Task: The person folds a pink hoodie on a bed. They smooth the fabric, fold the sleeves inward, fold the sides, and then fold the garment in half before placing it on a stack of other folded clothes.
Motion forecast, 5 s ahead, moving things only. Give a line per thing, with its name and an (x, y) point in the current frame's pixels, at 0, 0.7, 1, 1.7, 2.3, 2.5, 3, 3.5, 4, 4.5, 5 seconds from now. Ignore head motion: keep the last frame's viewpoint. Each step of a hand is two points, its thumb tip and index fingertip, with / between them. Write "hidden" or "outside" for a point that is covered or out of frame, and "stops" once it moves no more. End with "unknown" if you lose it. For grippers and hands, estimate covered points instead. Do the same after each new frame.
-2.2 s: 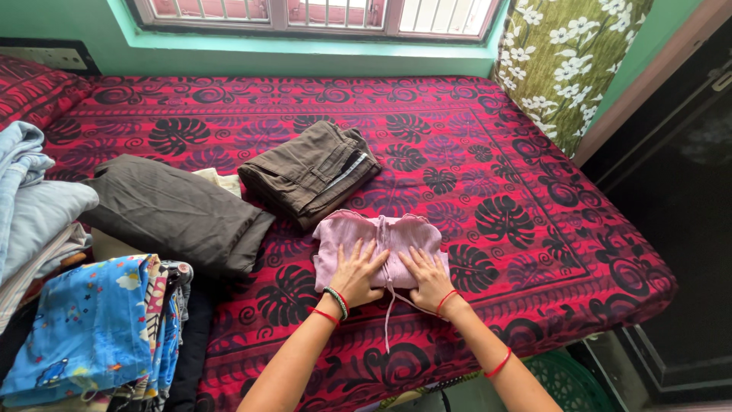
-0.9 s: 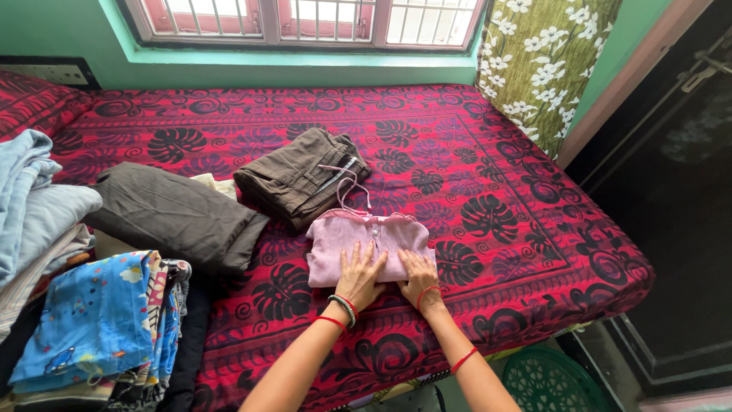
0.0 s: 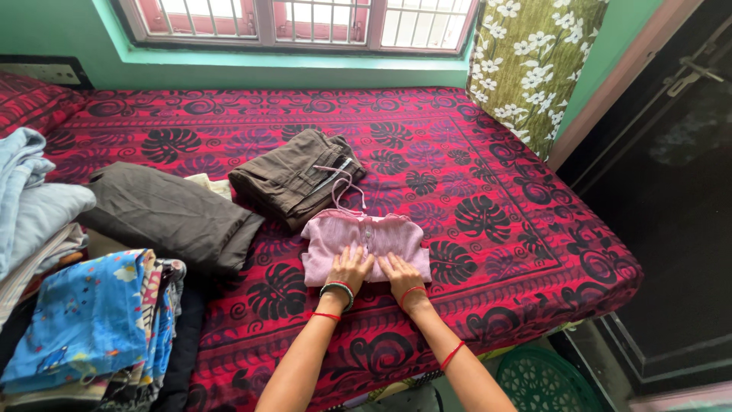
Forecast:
pink hoodie: (365, 248) (353, 404) (360, 335) (359, 270) (362, 268) (362, 268) (360, 268) (358, 268) (357, 269) (354, 268) (361, 269)
left hand: (363, 265)/(371, 252) (322, 385)/(347, 370) (326, 311)/(356, 283) (311, 258)/(289, 246) (320, 273)/(323, 269) (324, 276)/(326, 270) (351, 306)/(340, 309) (342, 330)/(340, 333) (306, 338)/(308, 349) (286, 381)/(277, 344) (354, 249)/(353, 240)
right hand: (395, 272)/(382, 255) (410, 386)/(392, 377) (408, 313)/(391, 307) (408, 258)/(403, 243) (384, 313)/(393, 294) (375, 322)/(388, 288) (376, 315)/(385, 290) stops

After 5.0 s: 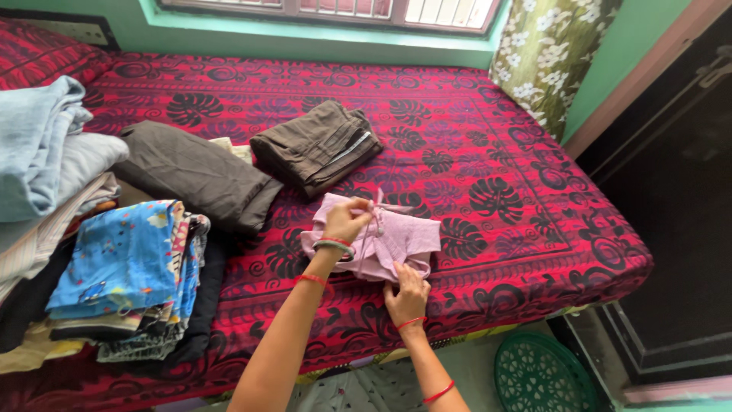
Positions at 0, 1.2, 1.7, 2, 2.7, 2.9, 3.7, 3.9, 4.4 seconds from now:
pink hoodie: (375, 238) (356, 265) (356, 274) (356, 271) (397, 263) (396, 263) (396, 265) (395, 266) (390, 263)
left hand: (369, 218)/(369, 210) (315, 292)/(309, 288) (315, 277)/(313, 273) (321, 281)/(307, 259) (407, 287)/(404, 254) (404, 309)/(394, 280) (391, 313)/(383, 310) (390, 315)/(385, 314) (360, 284)/(359, 280)
right hand: (387, 284)/(397, 263) (416, 276)/(427, 263) (352, 262)/(354, 243) (325, 305)/(332, 264) (420, 273)/(408, 263) (420, 266)/(403, 263) (424, 277)/(437, 270) (433, 274)/(452, 260) (361, 290)/(365, 257)

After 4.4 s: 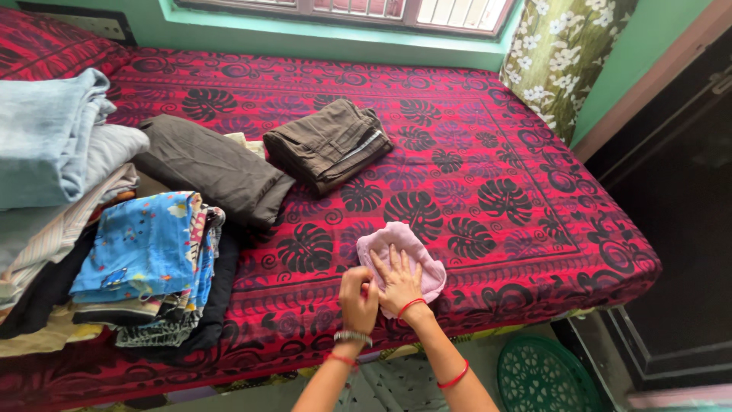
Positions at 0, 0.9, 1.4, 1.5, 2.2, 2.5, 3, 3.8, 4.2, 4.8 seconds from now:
left hand: (371, 281)/(370, 277) (406, 245)/(404, 228) (395, 238)/(403, 217) (392, 231)/(404, 207) (359, 259)/(366, 257) (403, 247)/(400, 227) (373, 237)/(371, 215) (371, 270)/(367, 262) (402, 260)/(401, 236) (371, 239)/(363, 214)
right hand: (370, 287)/(375, 254) (405, 280)/(414, 265) (419, 278)/(421, 246) (416, 273)/(414, 246) (410, 300)/(406, 289) (410, 240)/(415, 224) (430, 239)/(432, 227) (416, 293)/(422, 289) (404, 278)/(415, 251) (414, 258)/(421, 256)

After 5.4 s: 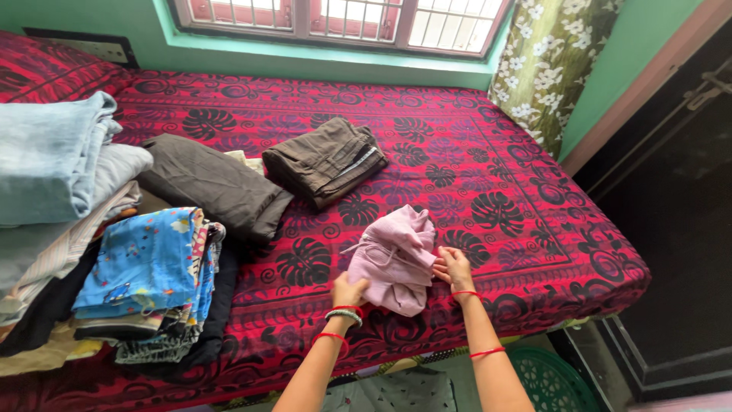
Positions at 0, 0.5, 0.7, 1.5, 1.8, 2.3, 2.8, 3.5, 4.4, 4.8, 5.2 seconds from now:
pink hoodie: (393, 260) (353, 263) (354, 257) (392, 271) (391, 272) (385, 275) (382, 276) (400, 281) stops
left hand: (368, 279)/(363, 274) (320, 256)/(303, 250) (369, 291)/(348, 266) (310, 249)/(310, 256) (318, 262)/(310, 258) (294, 277)/(294, 281) (298, 282)/(290, 285) (298, 283)/(290, 283) (296, 285)/(289, 278) (296, 284)/(291, 279) (304, 299)/(310, 276)
right hand: (441, 247)/(440, 248) (406, 257)/(411, 257) (391, 258)/(402, 250) (463, 259)/(482, 245) (454, 271)/(467, 257) (449, 283)/(462, 264) (405, 289)/(408, 263) (538, 289)/(546, 289) (481, 310)/(479, 294) (425, 293)/(429, 286) (457, 283)/(466, 264)

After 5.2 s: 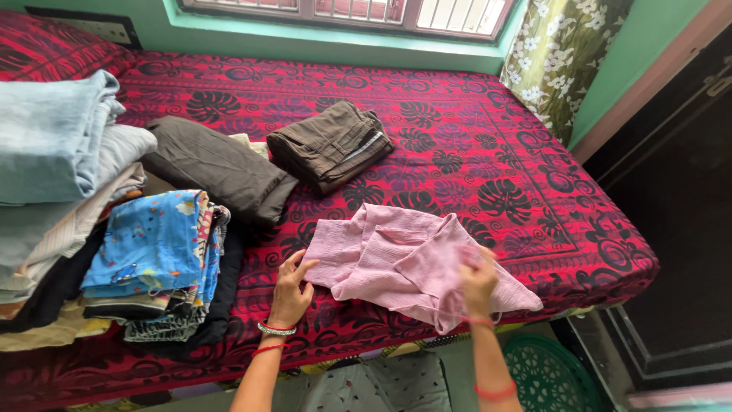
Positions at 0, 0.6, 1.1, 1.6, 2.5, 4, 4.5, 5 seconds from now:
pink hoodie: (408, 264) (412, 266) (411, 266) (417, 237) (411, 239) (427, 231) stops
left hand: (309, 283)/(316, 260) (318, 252)/(310, 232) (372, 214)/(364, 201) (359, 172)/(352, 167) (415, 283)/(404, 247) stops
right hand: (462, 268)/(472, 249) (536, 311)/(547, 303) (472, 256)/(471, 253) (464, 201)/(467, 199) (470, 190)/(469, 187) (482, 221)/(487, 205) (510, 289)/(520, 293) (523, 285)/(524, 286)

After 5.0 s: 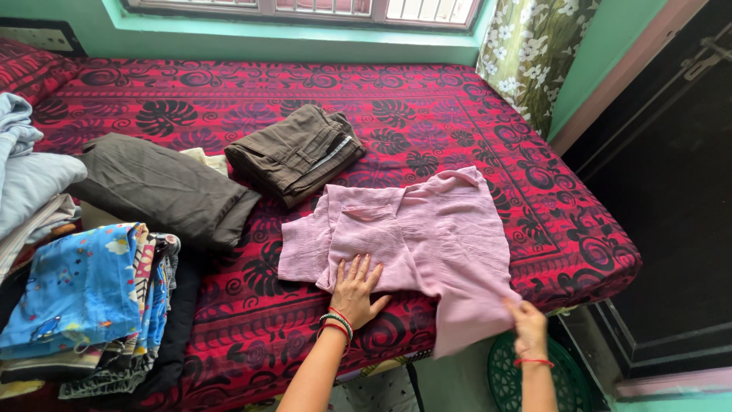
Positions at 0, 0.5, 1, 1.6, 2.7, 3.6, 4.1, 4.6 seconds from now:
pink hoodie: (406, 244) (406, 245) (408, 245) (407, 245) (406, 245) (410, 266) (413, 237) (409, 229)
left hand: (389, 298)/(379, 262) (389, 297)/(379, 262) (347, 301)/(361, 281) (324, 272)/(339, 258) (319, 287)/(325, 253) (319, 306)/(329, 292) (321, 234)/(324, 228) (325, 219)/(318, 216)
right hand: (503, 295)/(504, 295) (499, 303)/(503, 308) (479, 326)/(480, 313) (523, 318)/(532, 302) (545, 301)/(543, 291) (581, 331)/(580, 323) (544, 218)/(545, 210) (491, 178)/(497, 168)

